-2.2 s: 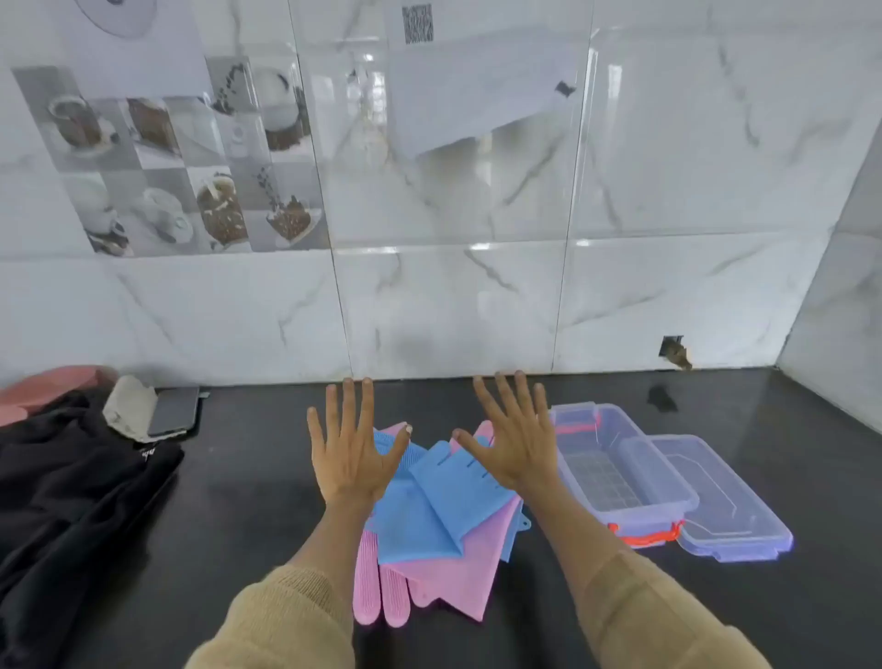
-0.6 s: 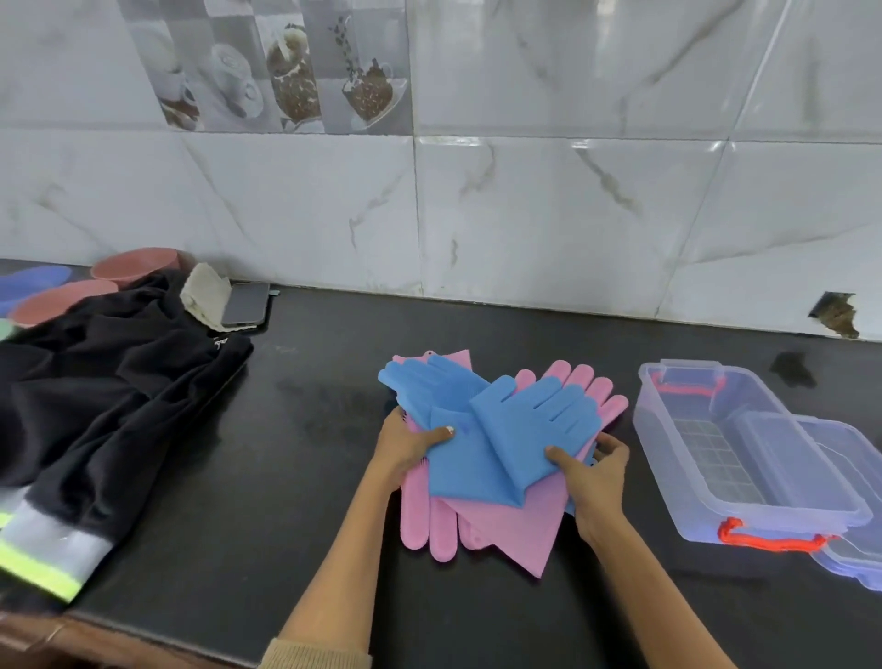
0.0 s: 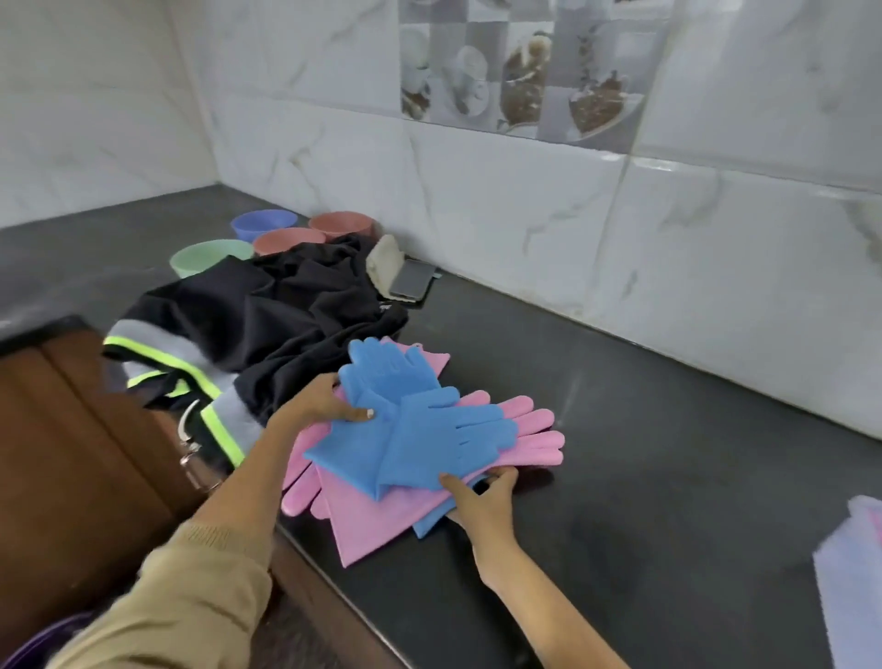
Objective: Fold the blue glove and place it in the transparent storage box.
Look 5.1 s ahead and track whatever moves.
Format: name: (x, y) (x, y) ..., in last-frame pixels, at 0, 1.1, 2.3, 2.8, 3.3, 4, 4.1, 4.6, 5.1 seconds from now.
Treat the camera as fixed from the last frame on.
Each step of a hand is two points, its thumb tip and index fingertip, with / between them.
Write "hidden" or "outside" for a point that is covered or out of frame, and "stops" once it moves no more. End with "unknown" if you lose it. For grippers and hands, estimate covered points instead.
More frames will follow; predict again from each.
blue rubber glove: (411, 444) (401, 445) (750, 650) (685, 591) (645, 507) (653, 518) (652, 526) (659, 559) (659, 559)
pink rubber glove: (407, 499) (422, 452) stops
pink rubber glove: (310, 476) (384, 382) stops
left hand: (376, 416)/(356, 387) (488, 453)/(475, 467) (679, 444)/(690, 474) (650, 478)/(635, 447) (615, 423)/(607, 408) (624, 450)/(604, 412) (624, 473)/(601, 432) (546, 553)/(556, 522) (364, 413)/(360, 421)
right hand: (439, 476)/(476, 463) (504, 504)/(497, 498) (847, 558)/(836, 558) (759, 554)/(770, 563) (693, 481)/(702, 490) (697, 494)/(701, 503) (692, 500)/(696, 508) (532, 455)/(530, 460) (449, 402)/(456, 384)

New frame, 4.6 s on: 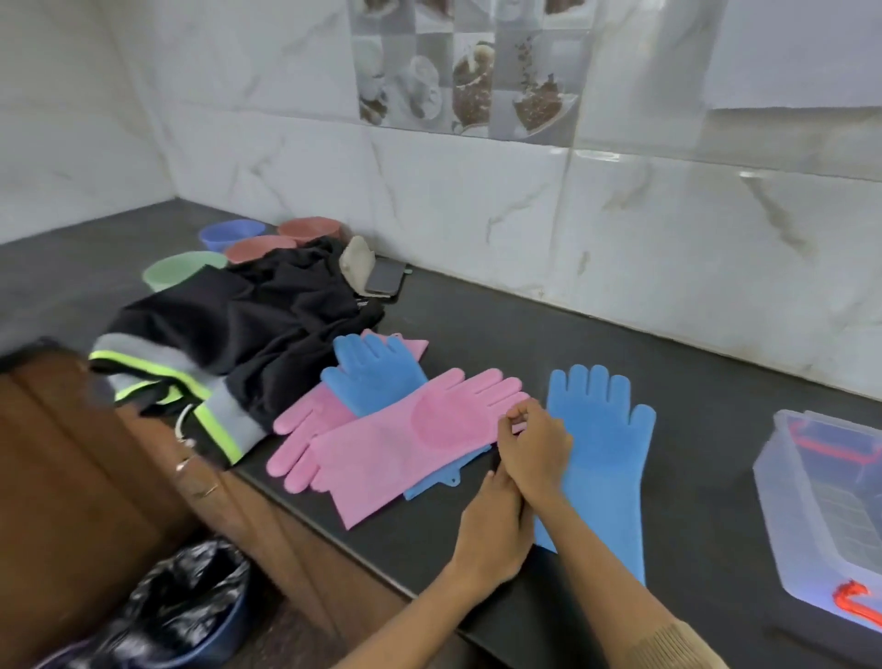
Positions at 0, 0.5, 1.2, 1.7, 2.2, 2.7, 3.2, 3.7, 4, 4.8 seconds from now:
blue rubber glove: (601, 469) (601, 469) (601, 469) (601, 469) (601, 469) (601, 469) (601, 469) (601, 469) (601, 469) (583, 471)
blue rubber glove: (378, 375) (377, 373) (383, 354) (392, 279) (571, 337) (734, 514) (757, 524) (770, 529) (773, 533) (780, 504)
left hand: (529, 494)/(535, 469) (356, 397)/(351, 406) (352, 339)/(353, 348) (340, 241)/(341, 248) (545, 274)/(515, 249) (678, 482)/(642, 428) (673, 479)/(673, 458) (676, 474)/(677, 468) (648, 445)/(645, 435) (553, 439)/(548, 442)
right hand: (510, 417)/(509, 421) (432, 380)/(437, 365) (404, 347)/(415, 350) (418, 250)/(425, 255) (585, 269)/(594, 242) (750, 510)/(758, 484) (778, 508)/(791, 512) (773, 508)/(778, 509) (795, 506)/(790, 506) (627, 453)/(645, 484)

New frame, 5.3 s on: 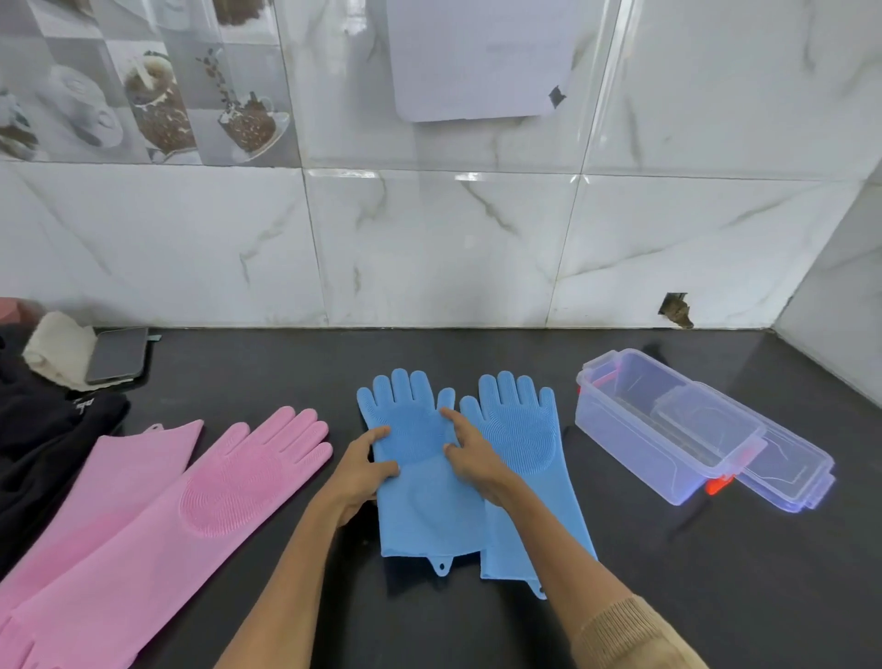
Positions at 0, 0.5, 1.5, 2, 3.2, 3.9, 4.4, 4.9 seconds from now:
blue rubber glove: (420, 469) (520, 435) (541, 484) (553, 502) (550, 513) (480, 560) (469, 555) (470, 556)
blue rubber glove: (531, 469) (531, 469) (574, 503) (600, 548) (596, 574) (520, 631) (492, 613) (489, 612)
left hand: (398, 466)/(390, 429) (489, 427)/(483, 382) (473, 477)/(477, 488) (488, 473)/(489, 478) (486, 498)/(476, 520) (422, 558)/(408, 572) (410, 506)/(405, 513) (403, 538)/(421, 524)
right hand: (449, 445)/(442, 408) (541, 415)/(537, 376) (577, 489)/(578, 501) (576, 475)/(564, 499) (575, 479)/(574, 492) (506, 528)/(514, 537) (511, 509)/(515, 509) (506, 502)/(502, 503)

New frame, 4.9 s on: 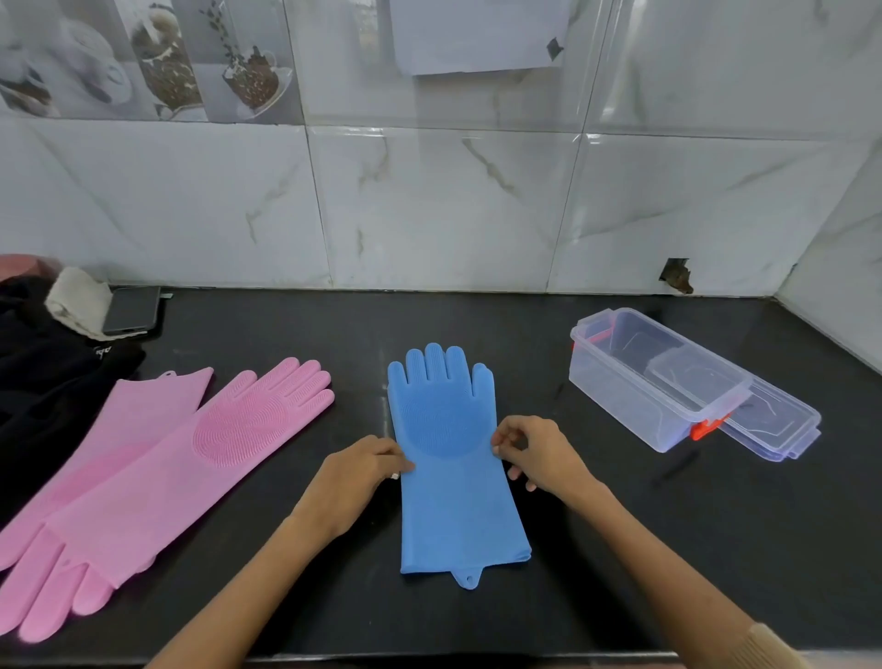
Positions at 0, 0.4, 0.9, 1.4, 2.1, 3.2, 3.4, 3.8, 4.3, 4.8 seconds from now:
blue rubber glove: (453, 466) (452, 467) (449, 419) (433, 389) (440, 380) (589, 334) (667, 347) (637, 366) (466, 430) (460, 375)
blue rubber glove: (456, 475) (455, 473) (449, 423) (433, 393) (440, 384) (588, 340) (665, 353) (635, 369) (466, 434) (460, 379)
transparent storage box with red handles: (656, 379) (656, 379) (656, 379) (656, 379) (656, 379) (656, 379) (656, 379) (612, 401) (474, 458) (459, 459)
left hand: (398, 472)/(416, 461) (361, 521)/(401, 491) (412, 443)/(403, 449) (394, 391)/(387, 399) (408, 362)/(404, 375) (579, 330)/(570, 316) (662, 336)/(653, 326) (626, 350)/(618, 342) (448, 421)/(445, 404) (443, 367)/(438, 344)
right hand: (497, 444)/(493, 445) (519, 482)/(486, 465) (492, 434)/(491, 441) (481, 389)/(484, 398) (475, 358)/(469, 381) (622, 309)/(625, 314) (708, 333)/(717, 345) (672, 354)/(677, 368) (492, 404)/(501, 396) (491, 349)/(504, 338)

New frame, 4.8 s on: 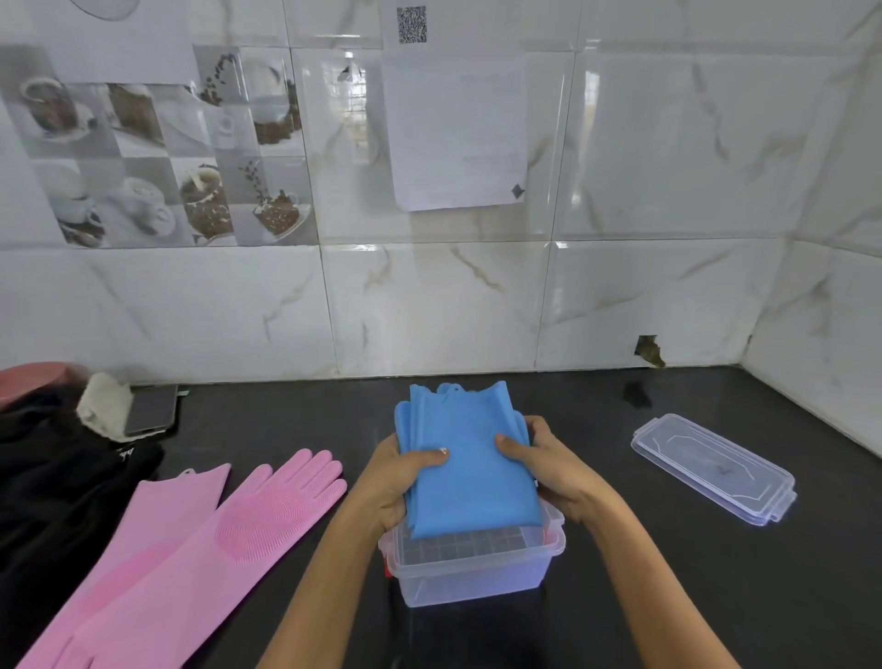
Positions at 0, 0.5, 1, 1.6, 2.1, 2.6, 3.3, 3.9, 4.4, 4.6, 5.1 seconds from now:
blue rubber glove: (466, 462) (474, 455) (469, 497) (472, 487) (478, 487) (445, 473) (477, 509) (475, 501) (618, 480) stops
blue rubber glove: (466, 466) (474, 459) (469, 501) (472, 491) (478, 491) (445, 473) (477, 511) (475, 504) (619, 482) stops
transparent storage box with red handles: (473, 545) (473, 545) (467, 540) (470, 532) (485, 515) (480, 514) (480, 507) (477, 502) (479, 505) (491, 503) (621, 491)
left hand: (451, 456)/(446, 435) (461, 440)/(462, 427) (459, 489)/(460, 484) (462, 477)/(435, 446) (465, 467)/(483, 421) (455, 509)/(453, 452) (458, 495)/(470, 445) (457, 506)/(455, 460) (445, 472)/(417, 448) (458, 477)/(443, 461) (328, 521)/(311, 490)
right hand: (491, 437)/(501, 425) (498, 449)/(493, 436) (483, 507)/(486, 497) (491, 469)/(503, 409) (486, 477)/(504, 446) (462, 484)/(461, 457) (506, 516)/(484, 463) (495, 473)/(507, 453) (504, 476)/(510, 448) (516, 477)/(522, 447) (657, 485)/(652, 449)

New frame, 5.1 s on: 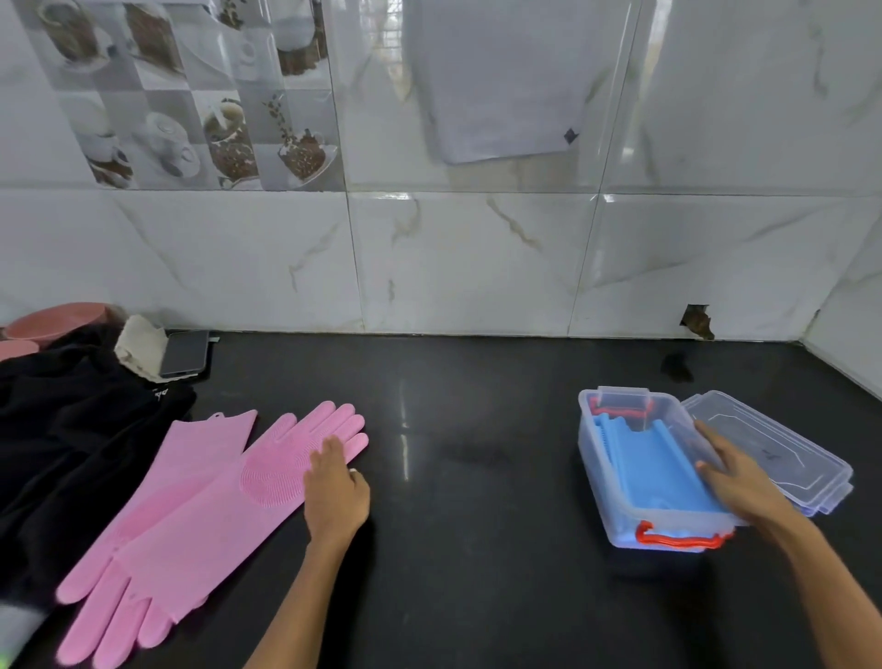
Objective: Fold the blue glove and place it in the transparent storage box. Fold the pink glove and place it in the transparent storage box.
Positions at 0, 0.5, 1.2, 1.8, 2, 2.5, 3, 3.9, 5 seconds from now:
pink rubber glove: (241, 503) (248, 503) (379, 511) (499, 497) (500, 496) (544, 496) (548, 487) stops
pink rubber glove: (165, 486) (165, 486) (165, 486) (165, 486) (165, 486) (165, 486) (159, 510) (336, 506) (429, 480)
left hand: (348, 473)/(332, 442) (317, 483)/(310, 444) (434, 443)/(442, 449) (455, 455)/(456, 464) (453, 457)/(458, 464) (490, 458)/(492, 470) (226, 504)/(206, 506) (288, 490)/(290, 471) (393, 450)/(386, 467)
right hand: (696, 465)/(693, 427) (390, 481)/(383, 451) (438, 430)/(439, 423) (538, 444)/(554, 435) (529, 454)/(538, 460) (570, 454)/(574, 454) (261, 504)/(245, 496) (356, 489)/(374, 507) (460, 448)/(466, 459)

